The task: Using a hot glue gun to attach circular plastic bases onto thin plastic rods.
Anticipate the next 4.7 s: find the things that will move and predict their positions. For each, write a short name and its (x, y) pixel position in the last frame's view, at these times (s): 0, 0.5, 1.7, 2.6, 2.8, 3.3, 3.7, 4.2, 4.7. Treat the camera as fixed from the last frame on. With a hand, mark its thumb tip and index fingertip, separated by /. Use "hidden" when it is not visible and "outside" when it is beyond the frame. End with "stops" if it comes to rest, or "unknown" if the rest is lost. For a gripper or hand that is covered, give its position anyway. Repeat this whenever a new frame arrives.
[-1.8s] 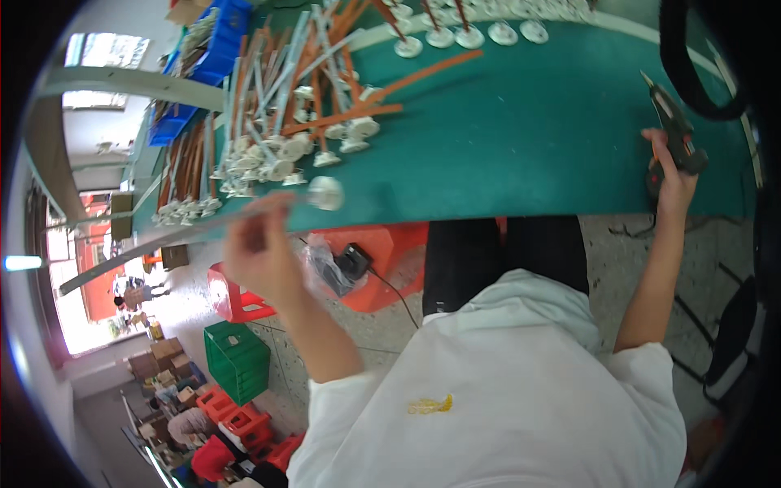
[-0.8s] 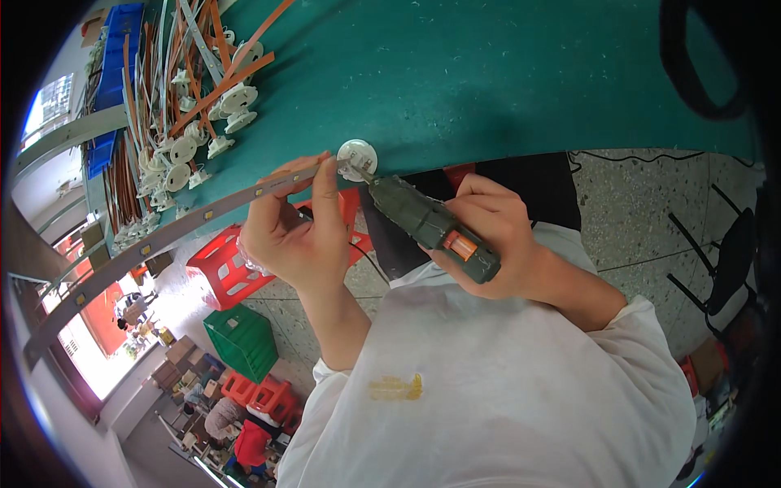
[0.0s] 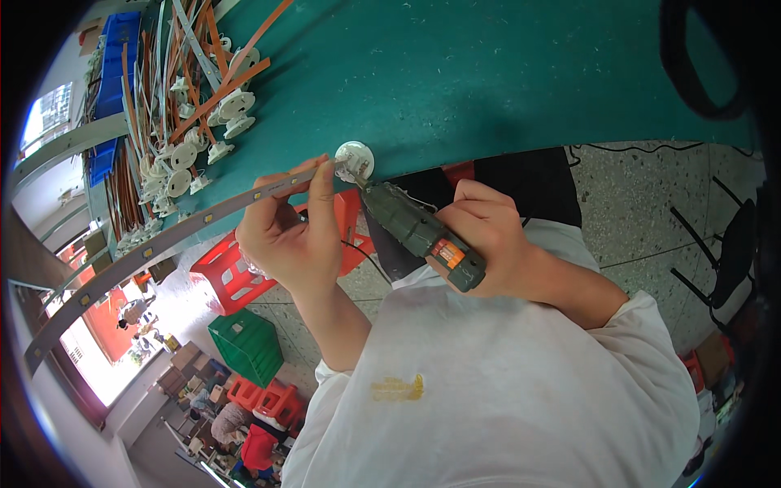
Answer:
dark green hot glue gun: (417, 229) (419, 223) (441, 217) (431, 210) (429, 213) (431, 210) (429, 214) (424, 217) (435, 211)
orange and silver strip with round white base: (171, 235) (170, 236) (170, 246) (151, 235) (152, 233) (149, 234) (146, 237) (151, 246) (145, 236)
left hand: (321, 163)/(309, 161) (323, 161)/(310, 160) (327, 147)/(312, 156) (337, 140)/(321, 162) stops
right hand: (437, 245)/(442, 234) (439, 242)/(449, 237) (450, 238)/(457, 228) (442, 234)/(450, 231) (442, 236)/(452, 233) (443, 234)/(457, 232) (437, 239)/(454, 236) (439, 242)/(453, 235) (456, 253)/(453, 238)

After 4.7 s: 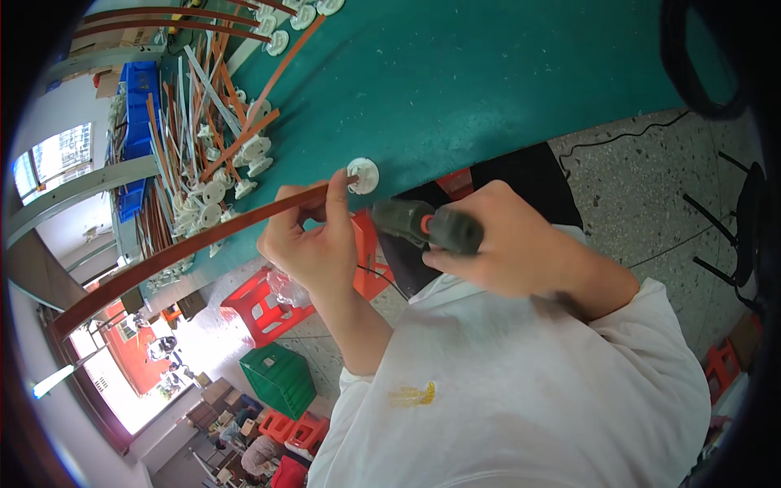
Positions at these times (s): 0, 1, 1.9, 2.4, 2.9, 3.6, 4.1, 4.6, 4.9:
dark green hot glue gun: (425, 224) (652, 27) (649, 26) (642, 26) (651, 24) (649, 25) (495, 183) (431, 244) (425, 239)
orange and silver strip with round white base: hidden hidden hidden hidden hidden (155, 226) (235, 289) (213, 268) (220, 264)
left hand: (338, 172)/(327, 192) outside outside (412, 247)/(385, 263) (183, 258)/(178, 270) (164, 238)/(163, 238) (299, 214)/(287, 202) (346, 202)/(339, 198) (345, 199)/(339, 196)
right hand: (447, 259)/(443, 246) (640, 29)/(627, 18) (632, 30)/(621, 21) (637, 37)/(619, 26) (641, 31)/(628, 19) (634, 30)/(625, 13) (477, 227)/(470, 203) (440, 267)/(434, 245) (435, 262)/(430, 238)

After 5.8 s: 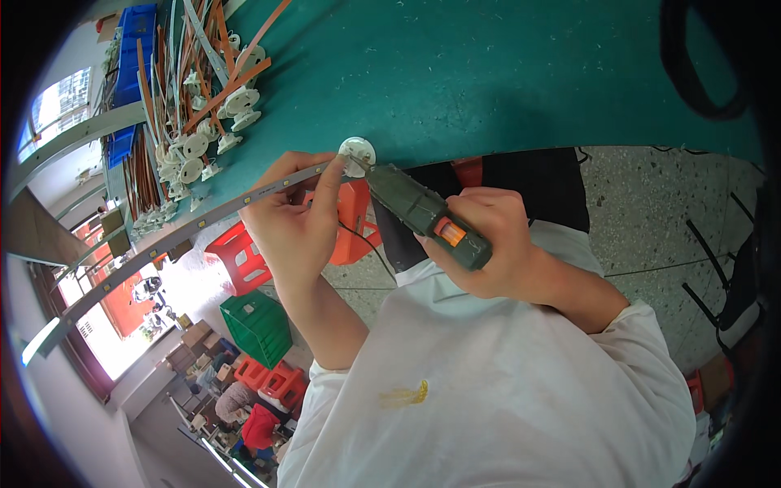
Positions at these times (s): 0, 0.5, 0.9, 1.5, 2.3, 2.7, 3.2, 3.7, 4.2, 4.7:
dark green hot glue gun: (423, 212) (418, 220) (420, 216) (452, 209) (425, 204) (422, 209) (419, 214) (418, 215) (683, 28) (681, 25)
orange and silver strip with round white base: (181, 234) (180, 233) (173, 254) (148, 224) (155, 219) (153, 221) (153, 221) (151, 219) (99, 96) hidden
left hand: (337, 162)/(331, 161) (338, 161)/(331, 161) (331, 165)/(324, 152) (318, 164)/(309, 155) (332, 147)/(322, 144) (334, 146)/(324, 147) (333, 146)/(324, 147) (330, 145)/(323, 144) (350, 25)/(351, 22) unknown
right hand: (431, 237)/(451, 236) (430, 244)/(452, 241) (431, 241)/(454, 240) (448, 238)/(465, 233) (433, 231)/(453, 228) (431, 234)/(452, 232) (429, 237)/(450, 233) (431, 238)/(449, 231) (654, 69)/(655, 52) (646, 63)/(657, 39)

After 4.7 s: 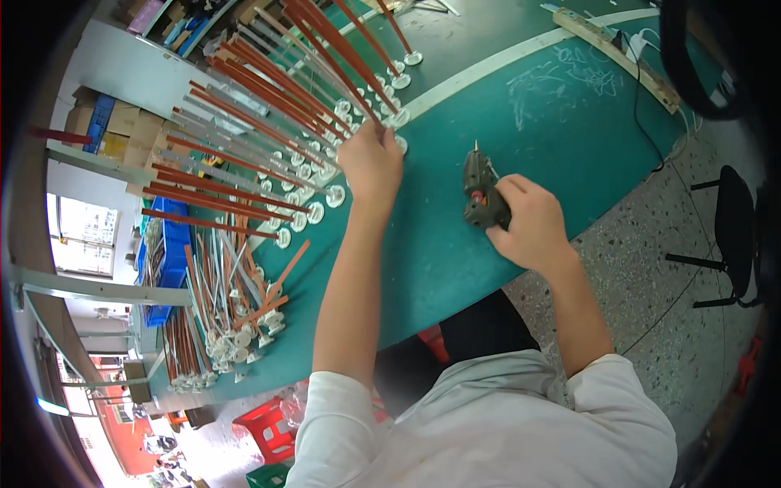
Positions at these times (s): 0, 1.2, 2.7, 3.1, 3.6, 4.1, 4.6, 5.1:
dark green hot glue gun: (483, 195) (466, 216) (466, 216) (466, 216) (466, 216) (466, 216) (466, 216) (482, 206)
orange and silver strip with round white base: (340, 76) (359, 98) stops
left hand: (390, 130)/(384, 135) (430, 293)/(397, 253) (427, 292)/(395, 253) (425, 292)/(400, 258) (421, 284)/(396, 256) (420, 277)/(394, 250) (386, 284)/(368, 273) (364, 281)/(364, 289)
right hand: (497, 223)/(499, 197) (429, 216)/(416, 195) (412, 335)/(394, 315) (423, 388)/(393, 376) (452, 270)/(440, 262) (473, 287)/(455, 276) (455, 349)/(446, 316) (523, 219)/(515, 188)

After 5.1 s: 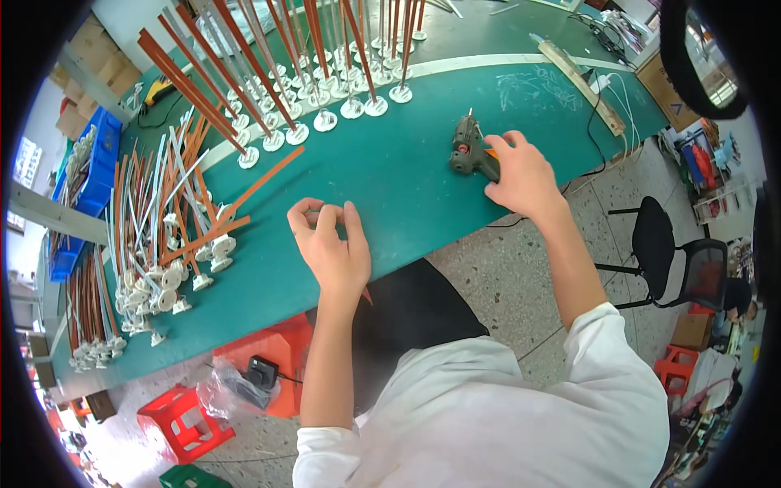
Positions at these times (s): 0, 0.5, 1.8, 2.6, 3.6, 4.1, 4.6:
dark green hot glue gun: (473, 152) (456, 150) (434, 166) (425, 177) (418, 183) (419, 180) (379, 209)
left hand: (345, 207)/(341, 218) (356, 212)/(348, 221) (380, 214)/(372, 215) (431, 188)/(382, 157) (365, 212)/(324, 183) (359, 212)/(343, 199) (273, 255)/(267, 262)
right hand: (498, 175)/(496, 149) (453, 194)/(432, 169) (444, 165)/(419, 186) (462, 170)/(414, 167) (439, 190)/(406, 186) (433, 189)/(411, 186) (397, 232)/(384, 219)

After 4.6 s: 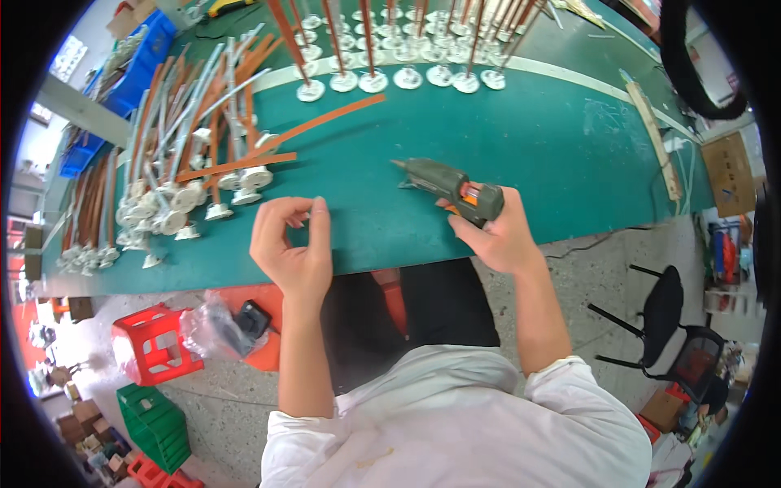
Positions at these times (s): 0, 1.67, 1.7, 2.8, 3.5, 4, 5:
dark green hot glue gun: (453, 189) (446, 194) (447, 195) (392, 285) (391, 290) stops
orange and silver strip with round white base: hidden (181, 105) (180, 99) (214, 191) (237, 192) (243, 188) (221, 185)
left hand: (319, 201)/(311, 206) (166, 173)/(167, 166) (164, 176)/(166, 169) (308, 222)/(299, 202) (320, 228)/(320, 216) stops
right hand: (459, 219)/(450, 201) (465, 228)/(456, 220) (466, 229)/(457, 221) (392, 307)/(398, 288) (395, 301)/(402, 296) (397, 306)/(407, 299) (397, 306)/(407, 300)

